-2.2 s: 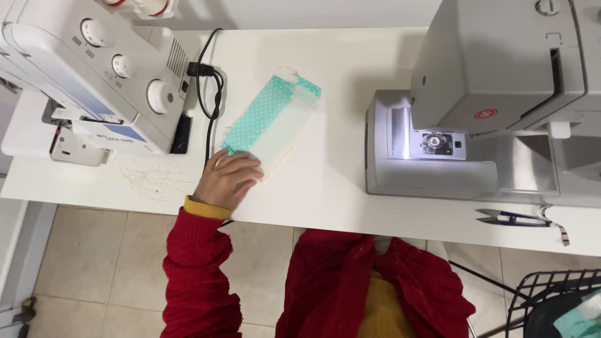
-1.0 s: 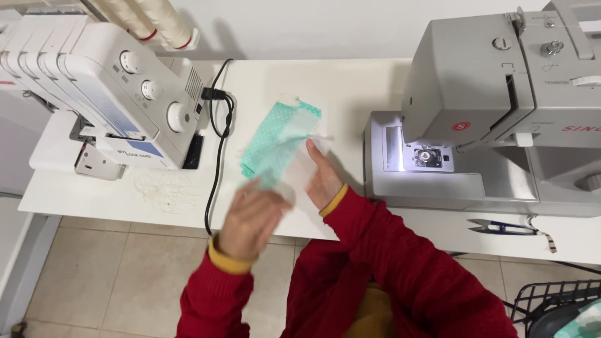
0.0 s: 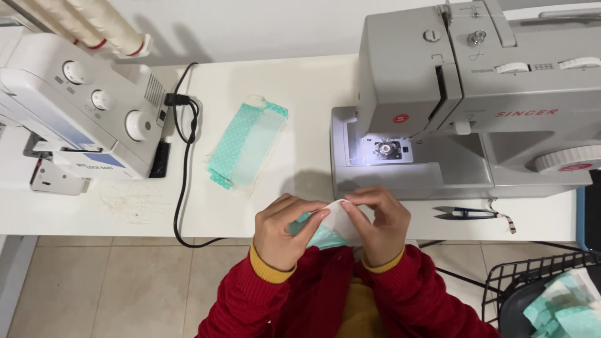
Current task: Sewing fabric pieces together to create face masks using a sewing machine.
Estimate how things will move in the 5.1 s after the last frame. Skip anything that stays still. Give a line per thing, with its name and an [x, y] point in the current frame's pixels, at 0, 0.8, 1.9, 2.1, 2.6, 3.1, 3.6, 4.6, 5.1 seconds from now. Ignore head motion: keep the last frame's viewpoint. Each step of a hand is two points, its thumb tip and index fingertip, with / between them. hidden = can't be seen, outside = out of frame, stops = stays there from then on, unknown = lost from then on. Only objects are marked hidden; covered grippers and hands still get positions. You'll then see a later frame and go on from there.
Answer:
teal polka-dot and white fabric piece: [331, 228] [348, 232] [382, 195] [384, 195] [385, 189] [382, 170] [383, 168] stops
left hand: [326, 214]/[324, 206] [349, 216]/[350, 207] [303, 129]/[304, 126] [332, 154]/[334, 124] [389, 188]/[392, 152] [392, 175]/[395, 140] [389, 170]/[394, 138] [389, 175]/[393, 139] [392, 171]/[397, 138]
right hand: [345, 207]/[353, 201] [369, 224]/[378, 203] [405, 153]/[402, 143] [405, 151]/[402, 142] [414, 161]/[403, 145] [439, 130]/[438, 117] [433, 132]/[432, 119] [424, 179]/[408, 156] [461, 178]/[440, 156]

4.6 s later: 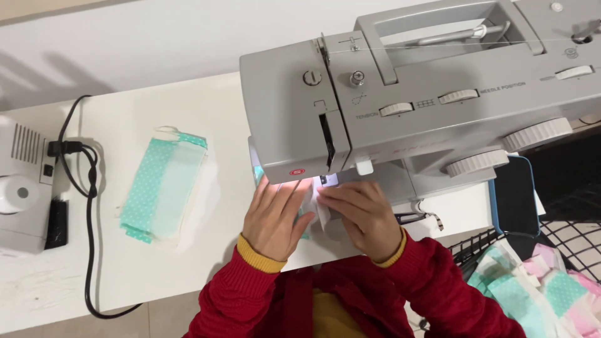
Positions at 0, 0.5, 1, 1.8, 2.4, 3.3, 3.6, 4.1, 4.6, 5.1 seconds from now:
teal polka-dot and white fabric piece: [308, 202] [304, 200] [305, 200] [302, 197] [303, 197] [295, 206] [294, 209] [298, 215] [296, 218] [294, 220]
left hand: [311, 214]/[307, 178] [313, 210]/[309, 177] [311, 205]/[308, 177] [311, 206]/[313, 178] [311, 206]/[312, 178] [317, 280]/[319, 251] [320, 258]/[319, 242] [328, 261]/[324, 246] [331, 261]/[330, 248] [324, 263]/[322, 249]
right hand: [348, 213]/[324, 195] [378, 214]/[350, 198] [390, 178]/[363, 169] [376, 170]/[361, 175] [347, 214]/[329, 201] [336, 259]/[342, 237] [339, 259]/[343, 242] [344, 261]/[341, 256] [342, 263]/[350, 264] [337, 268]/[339, 263]

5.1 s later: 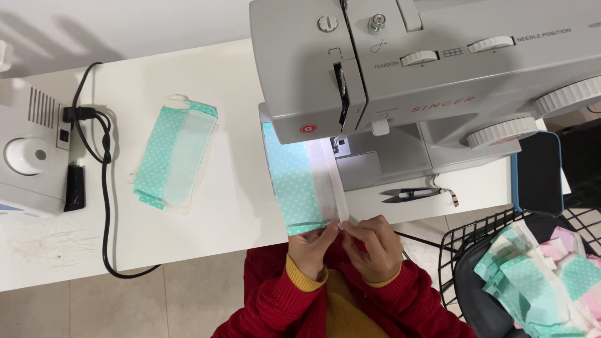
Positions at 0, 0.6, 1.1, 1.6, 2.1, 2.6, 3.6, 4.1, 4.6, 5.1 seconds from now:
teal polka-dot and white fabric piece: [305, 182] [304, 183] [304, 182] [307, 180] [309, 174] [309, 169] [303, 152] [298, 148] [289, 148] [282, 143]
left hand: [334, 226]/[332, 213] [333, 229]/[327, 214] [333, 229]/[328, 211] [315, 227]/[314, 214] [318, 195]/[316, 160] [322, 186]/[320, 152] [318, 172]/[310, 141] [321, 208]/[323, 172] [318, 200]/[310, 161] [318, 197]/[315, 160]
right hand: [348, 229]/[350, 222] [349, 229]/[350, 222] [347, 230]/[347, 220] [354, 232]/[346, 219] [350, 226]/[345, 216] [348, 218]/[345, 208] [346, 190]/[339, 186] [341, 180]/[335, 173] [337, 177]/[330, 160] [335, 176]/[329, 155]

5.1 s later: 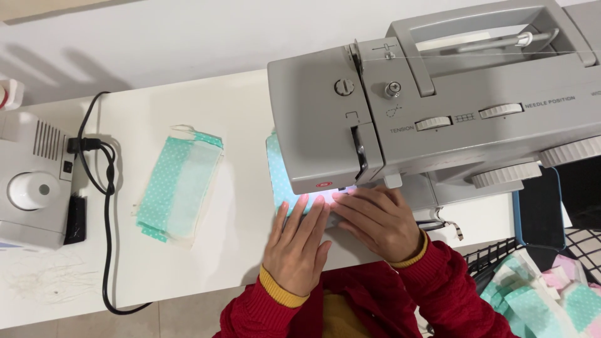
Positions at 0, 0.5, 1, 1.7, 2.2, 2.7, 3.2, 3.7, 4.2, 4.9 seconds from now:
teal polka-dot and white fabric piece: [289, 188] [283, 180] [280, 167] [274, 158] [273, 155] [272, 154] [275, 158] [275, 155] [275, 150] [306, 208]
left hand: [325, 242]/[323, 206] [326, 234]/[320, 200] [327, 221]/[322, 191] [330, 208]/[320, 193] [329, 201]/[317, 193] [327, 201]/[317, 194] [325, 209]/[316, 199] [321, 209]/[311, 192] [316, 198]/[303, 201] [286, 178]/[270, 150]
right hand: [342, 221]/[337, 202] [341, 216]/[339, 197] [343, 207]/[345, 192] [360, 203]/[360, 193] [404, 199]/[389, 183] [396, 202]/[386, 187] [397, 201]/[388, 187] [418, 217]/[403, 201] [395, 166]/[388, 155] [386, 183]/[385, 166]

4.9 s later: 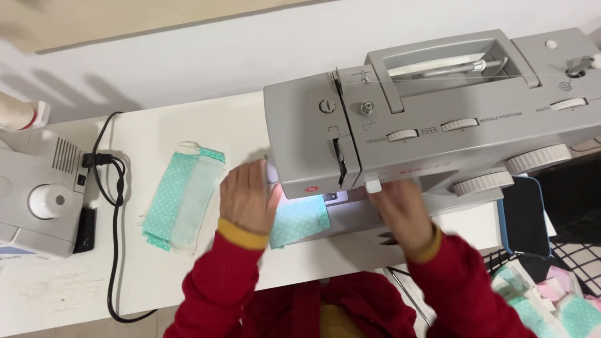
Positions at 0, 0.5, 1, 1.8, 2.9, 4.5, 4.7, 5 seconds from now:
teal polka-dot and white fabric piece: [299, 218] [305, 220] [262, 260] [291, 288] [339, 281] hidden hidden hidden
teal polka-dot and white fabric piece: [184, 198] [184, 198] [184, 198] [184, 198] [184, 198] [184, 198] [186, 202] [180, 210]
dark thread snips: [389, 238] [402, 238] [313, 224] [336, 260] [280, 271] hidden hidden [363, 263]
left hand: [280, 190]/[264, 164] [295, 186]/[293, 181] [258, 233]/[250, 241] [292, 274]/[283, 271] [261, 276]/[264, 272] [165, 258]/[169, 252] [167, 249]/[164, 246] [172, 241]/[172, 237]
right hand: [374, 194]/[373, 178] [409, 247]/[401, 231] [310, 230]/[324, 223] [313, 264]/[313, 257] [280, 276]/[295, 270] unknown

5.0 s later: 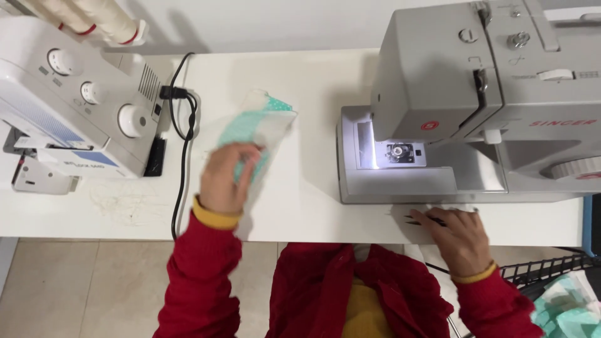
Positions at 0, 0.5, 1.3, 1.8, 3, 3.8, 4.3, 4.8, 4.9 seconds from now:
teal polka-dot and white fabric piece: [254, 139] [297, 171] [358, 218] [367, 235] [399, 245] [403, 246] [400, 235] [390, 237] [390, 232]
dark thread snips: [430, 221] [426, 210] [446, 206] [446, 206] [446, 206] [446, 206] [446, 206] hidden hidden
left hand: [255, 158]/[255, 154] [303, 130]/[307, 121] [352, 191]/[353, 183] [381, 224]/[377, 214] [341, 125]/[343, 124] [353, 135]/[351, 129] [331, 147]/[339, 130] [401, 216]/[400, 207] [400, 211]/[401, 203]
right hand: [436, 227]/[420, 211] [438, 227]/[420, 205] [359, 232]/[376, 189] [394, 221]/[391, 208] [417, 225]/[419, 218] [421, 227]/[424, 219] [419, 214]/[414, 205] [421, 209]/[429, 202] [420, 208]/[433, 204]

